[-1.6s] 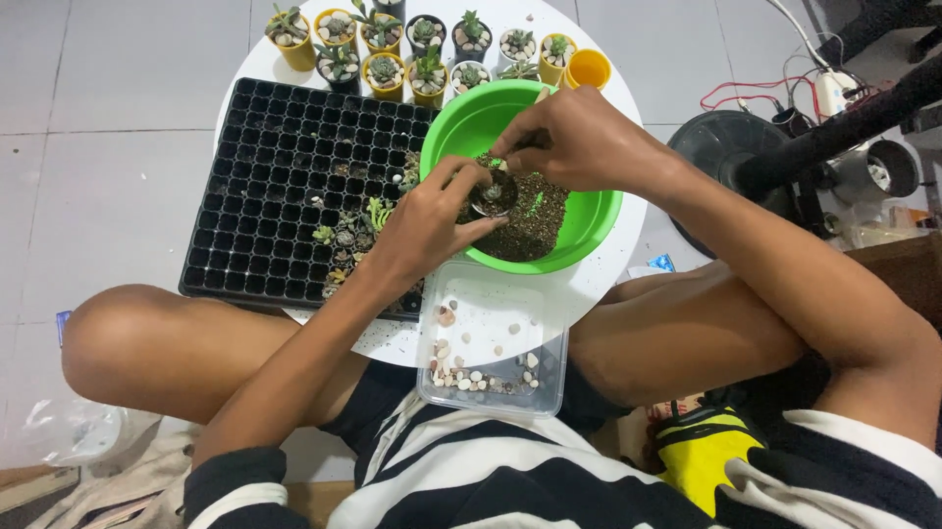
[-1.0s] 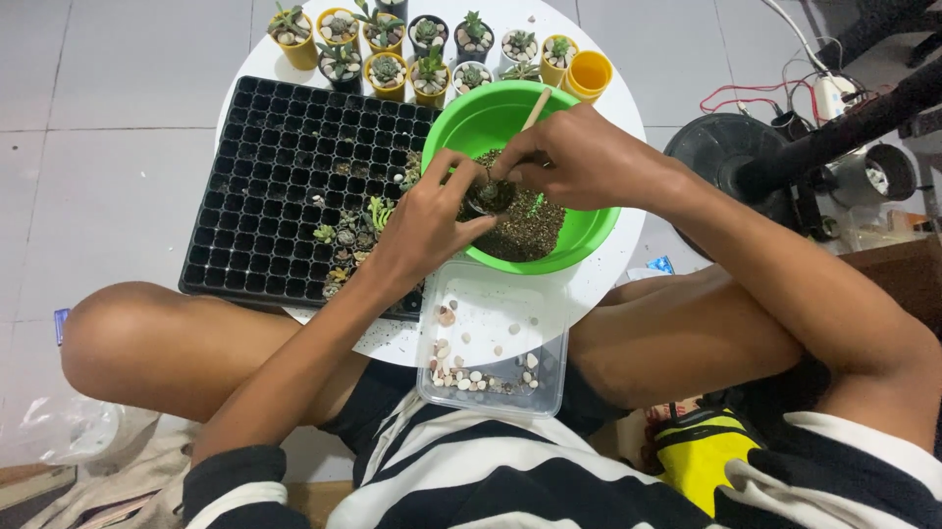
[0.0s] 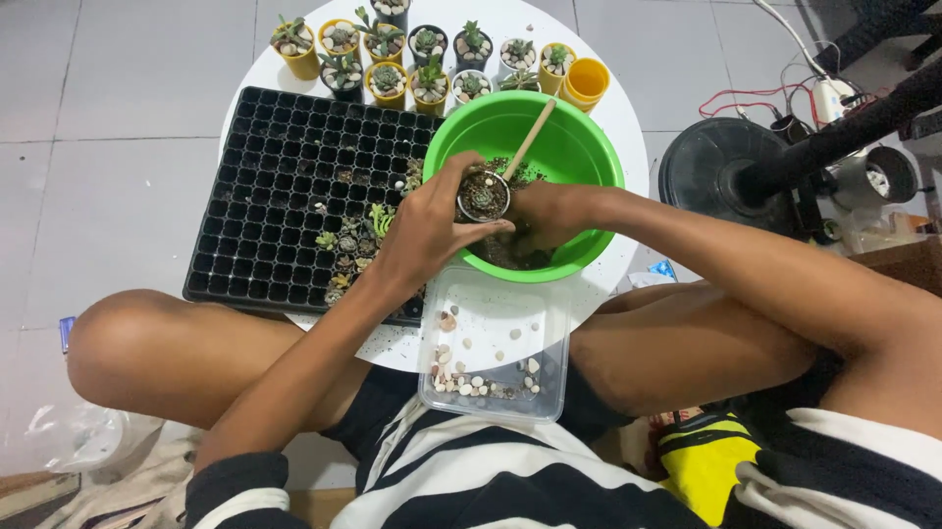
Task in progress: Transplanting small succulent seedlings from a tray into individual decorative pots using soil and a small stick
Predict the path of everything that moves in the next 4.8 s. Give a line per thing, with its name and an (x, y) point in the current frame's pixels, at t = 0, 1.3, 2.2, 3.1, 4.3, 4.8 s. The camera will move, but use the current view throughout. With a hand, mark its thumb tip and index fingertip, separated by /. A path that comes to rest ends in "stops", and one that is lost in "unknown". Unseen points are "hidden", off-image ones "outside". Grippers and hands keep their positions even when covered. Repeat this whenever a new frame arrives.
left hand: (501, 225)/(483, 159) (510, 232)/(490, 169) (496, 229)/(491, 170) (499, 217)/(486, 189) (500, 213)/(502, 178) (502, 213)/(494, 179)
right hand: (520, 255)/(525, 242) (532, 191)/(514, 174) (526, 181)/(512, 159) (514, 193)/(518, 177) (507, 263)/(531, 241) (544, 208)/(533, 202)

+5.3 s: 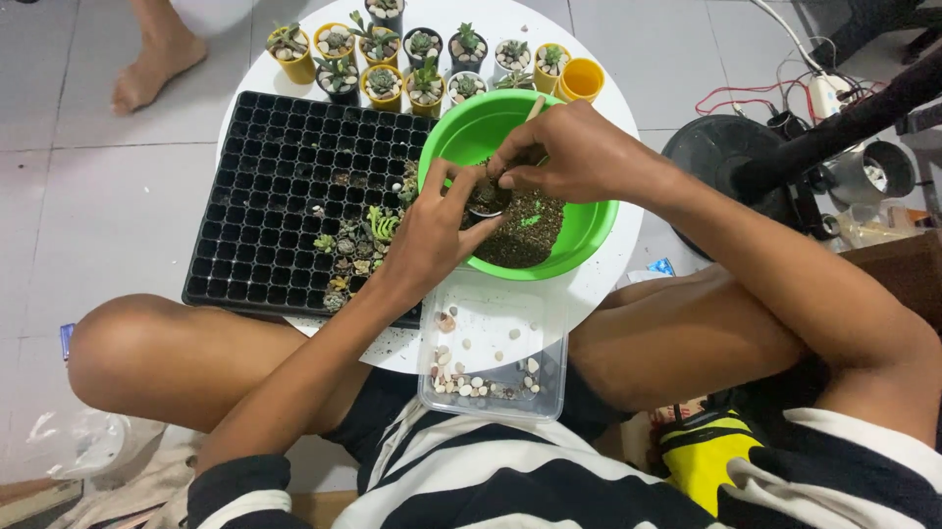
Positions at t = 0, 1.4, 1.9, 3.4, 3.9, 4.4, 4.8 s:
small black pot with succulent: (487, 197) (488, 194) (484, 197) (485, 199) (487, 191) (504, 174) (501, 174)
left hand: (495, 222)/(483, 180) (496, 213)/(481, 159) (502, 219)/(473, 167) (493, 228)/(481, 173) (505, 218)/(475, 162) (524, 200)/(483, 136) (523, 203)/(479, 132)
right hand: (513, 185)/(499, 170) (501, 260)/(525, 244) (538, 217)/(525, 209) (532, 191)/(508, 189) (561, 187)/(529, 116) (531, 220)/(525, 136) (543, 229)/(502, 133)

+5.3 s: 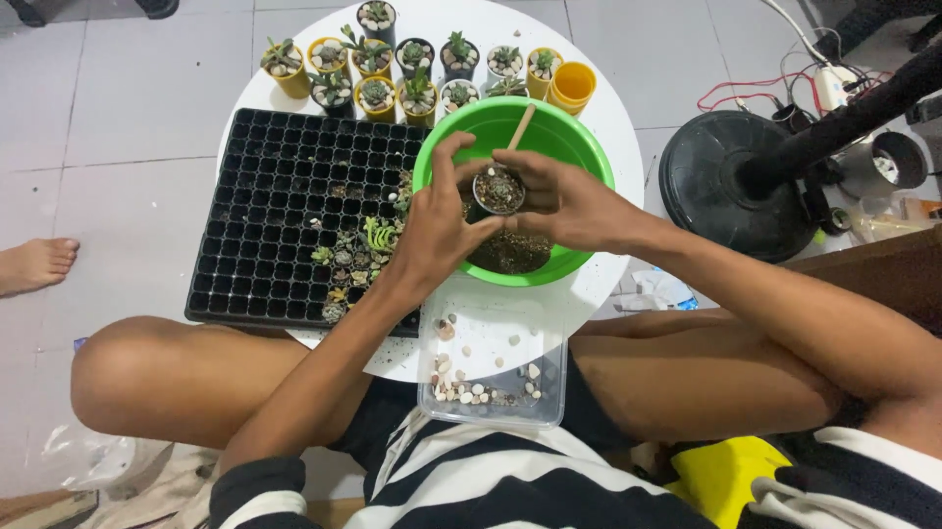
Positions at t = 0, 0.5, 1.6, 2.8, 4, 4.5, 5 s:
left hand: (495, 217)/(466, 137) (501, 215)/(484, 163) (499, 221)/(477, 162) (488, 224)/(489, 162) (485, 214)/(482, 162) (497, 210)/(469, 161) (484, 226)/(459, 175)
right hand: (520, 230)/(490, 153) (504, 220)/(513, 144) (509, 217)/(495, 134) (519, 173)/(511, 144) (518, 158)/(490, 173) (532, 147)/(514, 109) (524, 200)/(496, 147)

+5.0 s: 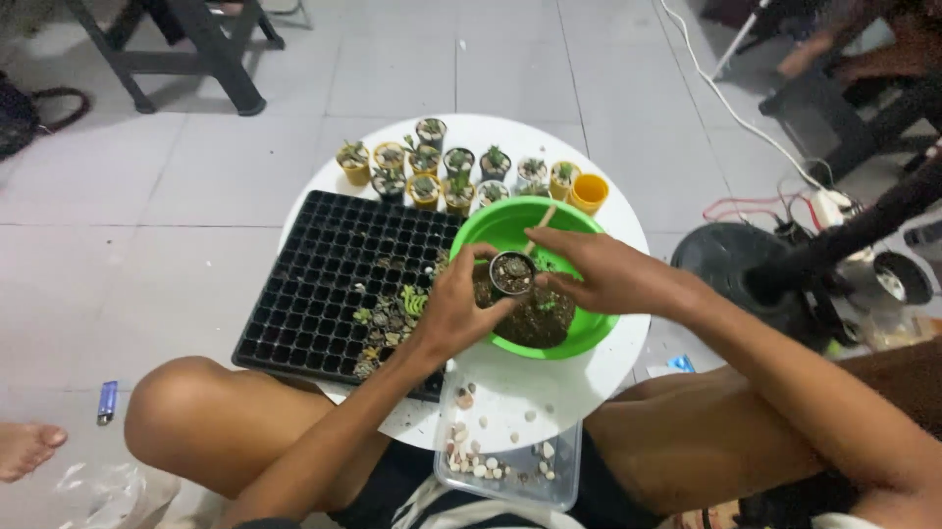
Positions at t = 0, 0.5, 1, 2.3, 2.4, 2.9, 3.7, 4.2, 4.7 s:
left hand: (512, 301)/(493, 255) (514, 289)/(489, 238) (514, 289)/(486, 235) (491, 290)/(483, 234) (492, 291)/(485, 232) (497, 295)/(488, 235) (495, 295)/(490, 234) (495, 300)/(492, 236) (507, 297)/(494, 242)
right hand: (551, 281)/(528, 234) (556, 280)/(562, 284) (560, 286)/(562, 285) (566, 300)/(549, 272) (557, 293)/(539, 259) (550, 306)/(518, 237) (545, 307)/(518, 235) (525, 315)/(507, 247) (513, 304)/(516, 247)

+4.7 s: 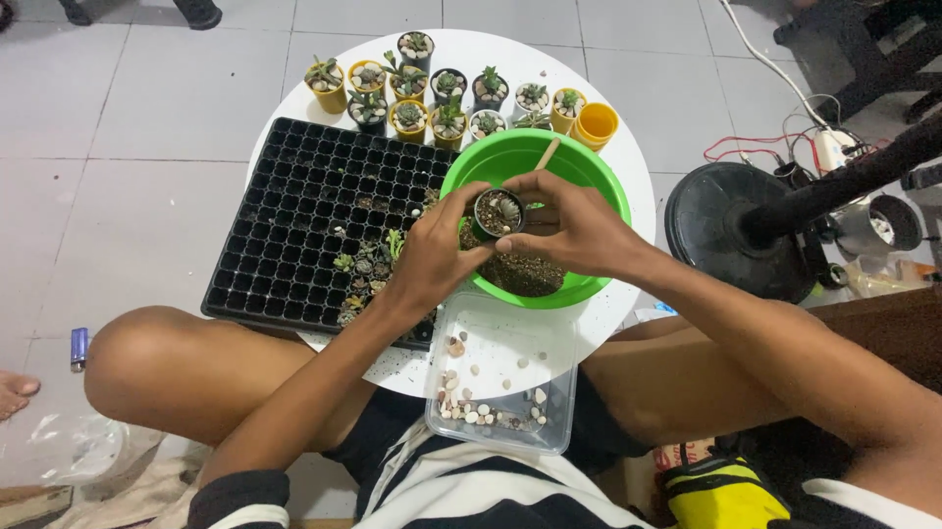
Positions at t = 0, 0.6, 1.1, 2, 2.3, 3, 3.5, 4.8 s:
small black pot with succulent: (497, 215) (497, 217) (499, 222) (488, 233) (493, 228) (500, 224) stops
left hand: (496, 242)/(484, 181) (497, 246)/(491, 183) (494, 253)/(495, 191) (492, 255)/(502, 200) (494, 253)/(496, 202) (495, 251)/(505, 207) (504, 254)/(497, 212) (497, 253)/(507, 205)
right hand: (504, 249)/(508, 186) (532, 217)/(522, 203) (521, 222)/(512, 209) (507, 228)/(511, 201) (541, 198)/(545, 186) (525, 280)/(528, 275) (535, 220)/(526, 214) (539, 256)/(533, 254)

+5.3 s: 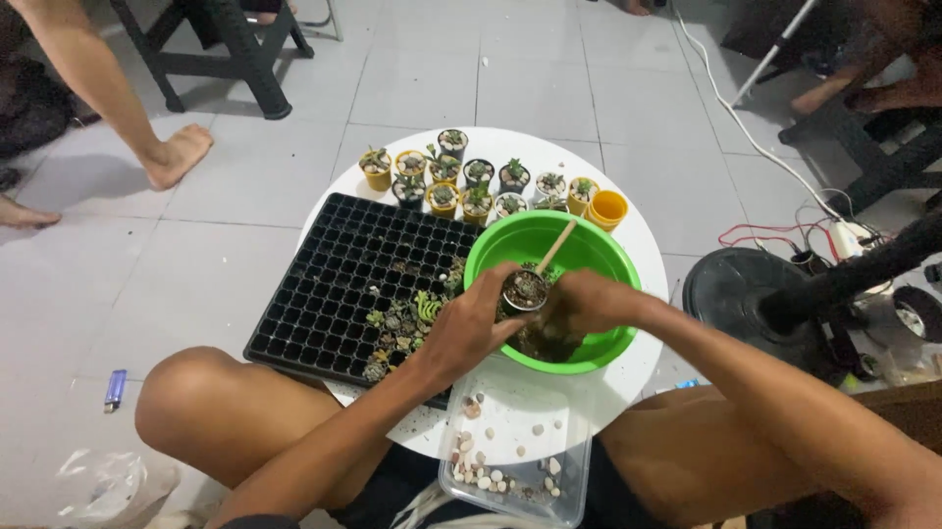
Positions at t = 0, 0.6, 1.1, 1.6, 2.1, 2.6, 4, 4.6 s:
left hand: (516, 318)/(517, 267) (522, 319)/(527, 272) (523, 322)/(522, 273) (519, 318)/(521, 268) (520, 318)/(536, 271) (514, 319)/(527, 275) (542, 312)/(521, 263) (519, 304)/(528, 254)
right hand: (561, 338)/(553, 331) (556, 281)/(551, 271) (554, 276)/(541, 268) (559, 269)/(535, 264) (556, 335)/(551, 328) (557, 330)/(548, 324) (574, 286)/(558, 260) (568, 273)/(553, 254)

